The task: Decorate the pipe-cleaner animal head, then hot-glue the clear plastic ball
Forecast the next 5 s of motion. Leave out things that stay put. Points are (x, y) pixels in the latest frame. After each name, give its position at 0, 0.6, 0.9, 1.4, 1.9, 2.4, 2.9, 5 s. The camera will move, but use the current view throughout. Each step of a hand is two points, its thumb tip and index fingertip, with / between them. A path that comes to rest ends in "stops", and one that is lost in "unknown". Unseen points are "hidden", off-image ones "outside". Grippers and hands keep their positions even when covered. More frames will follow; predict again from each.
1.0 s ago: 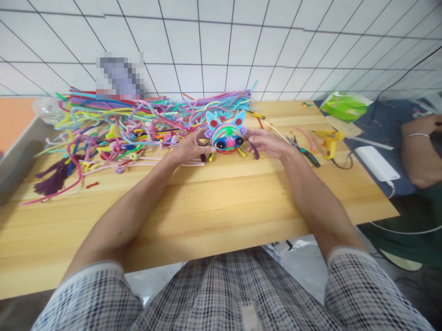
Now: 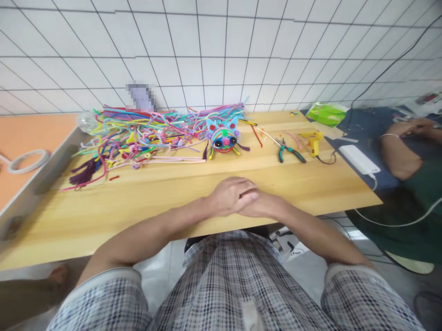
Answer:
left hand: (257, 196)/(257, 192) (238, 191)/(227, 199) (239, 191)/(226, 200) (239, 193)/(229, 201) (241, 196)/(230, 203) (241, 195)/(230, 203) (241, 194)/(230, 202) (228, 150)/(211, 126)
right hand: (229, 202)/(221, 199) (257, 183)/(254, 182) (258, 172)/(258, 177) (253, 171)/(255, 169) (246, 125)/(247, 124) (236, 127)/(238, 125) (234, 127)/(234, 129) (249, 154)/(250, 150)

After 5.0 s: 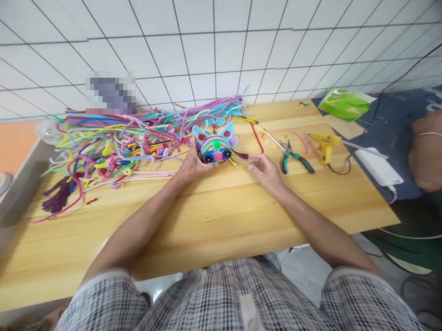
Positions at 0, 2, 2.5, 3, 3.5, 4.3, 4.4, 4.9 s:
colorful pipe-cleaner animal head: (216, 148) hidden hidden (306, 94) (295, 92) stops
right hand: (247, 166)/(249, 159) (243, 127)/(238, 134) (243, 171)/(238, 161) (241, 174)/(237, 167) stops

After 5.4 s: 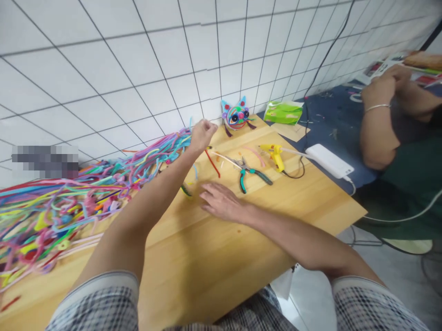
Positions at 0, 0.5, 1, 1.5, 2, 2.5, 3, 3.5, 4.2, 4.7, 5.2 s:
left hand: (219, 124)/(211, 128) (193, 226)/(205, 224) (172, 243)/(163, 261) (178, 240)/(172, 257) (170, 235)/(178, 240) (174, 231)/(181, 239) (180, 229)/(185, 237) (172, 232)/(183, 234) (17, 225)/(52, 219) outside outside
right hand: (201, 205)/(200, 198) (183, 267)/(171, 242) (175, 267)/(187, 261) (190, 260)/(191, 270) (181, 242)/(179, 244) (185, 247)/(179, 243) (188, 245)/(181, 241) (180, 248)/(174, 243) (181, 246)/(177, 235) (176, 250)/(174, 242) (173, 251)/(172, 244)

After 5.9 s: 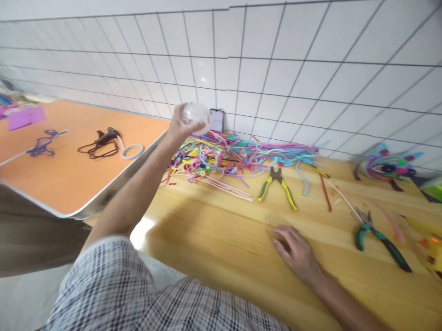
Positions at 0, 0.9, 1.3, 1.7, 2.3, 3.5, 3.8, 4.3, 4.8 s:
clear plastic ball: (195, 118) (276, 212) (276, 219) (276, 222) (277, 223) (278, 226) stops
left hand: (206, 120)/(190, 105) (274, 222)/(268, 189) (279, 245)/(271, 198) (278, 245)/(275, 203) (275, 246)/(276, 206) (274, 244)/(278, 209) (275, 247)/(279, 210) (276, 251)/(278, 207) (274, 240)/(278, 209)
right hand: (275, 236)/(271, 231) (287, 224)/(287, 198) (282, 236)/(283, 202) (281, 239)/(282, 203) (279, 240)/(282, 206) (280, 247)/(285, 209) (280, 248)/(284, 210) (279, 253)/(286, 211) (269, 252)/(281, 212)

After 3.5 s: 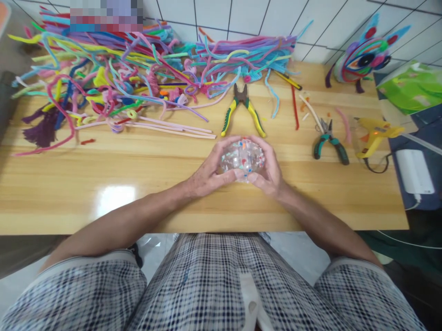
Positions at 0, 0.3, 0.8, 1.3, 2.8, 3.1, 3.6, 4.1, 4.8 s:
clear plastic ball: (242, 159) (243, 161) (244, 160) (241, 161) (239, 162) (237, 162) (239, 164) (238, 162) (237, 167)
left hand: (240, 179)/(242, 139) (241, 182)/(244, 139) (243, 185)/(242, 135) (240, 175)/(242, 138) (241, 179)/(240, 137) (245, 185)/(241, 139) (245, 194)/(242, 141) (249, 191)/(234, 135) (241, 179)/(240, 142)
right hand: (247, 180)/(251, 137) (247, 181)/(250, 138) (246, 185)/(253, 139) (237, 187)/(247, 141) (236, 184)/(248, 158) (231, 187)/(246, 148) (233, 186)/(248, 156) (230, 190)/(254, 145) (232, 188)/(243, 169)

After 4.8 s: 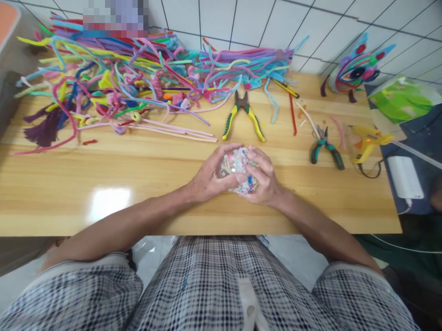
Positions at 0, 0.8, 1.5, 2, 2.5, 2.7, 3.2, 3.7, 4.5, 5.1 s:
left hand: (243, 182)/(242, 145) (239, 176)/(243, 146) (240, 174)/(244, 143) (234, 172)/(241, 144) (239, 174)/(242, 145) (240, 174)/(242, 146) (240, 172)/(242, 146) (241, 170)/(240, 145) (242, 174)/(240, 145) (245, 176)/(241, 145)
right hand: (233, 190)/(246, 171) (236, 189)/(255, 163) (236, 185)/(246, 168) (236, 184)/(239, 174) (237, 183)/(241, 167) (238, 181)/(241, 165) (237, 183)/(241, 164) (241, 190)/(244, 153) (240, 187)/(244, 153) (246, 186)/(247, 149)

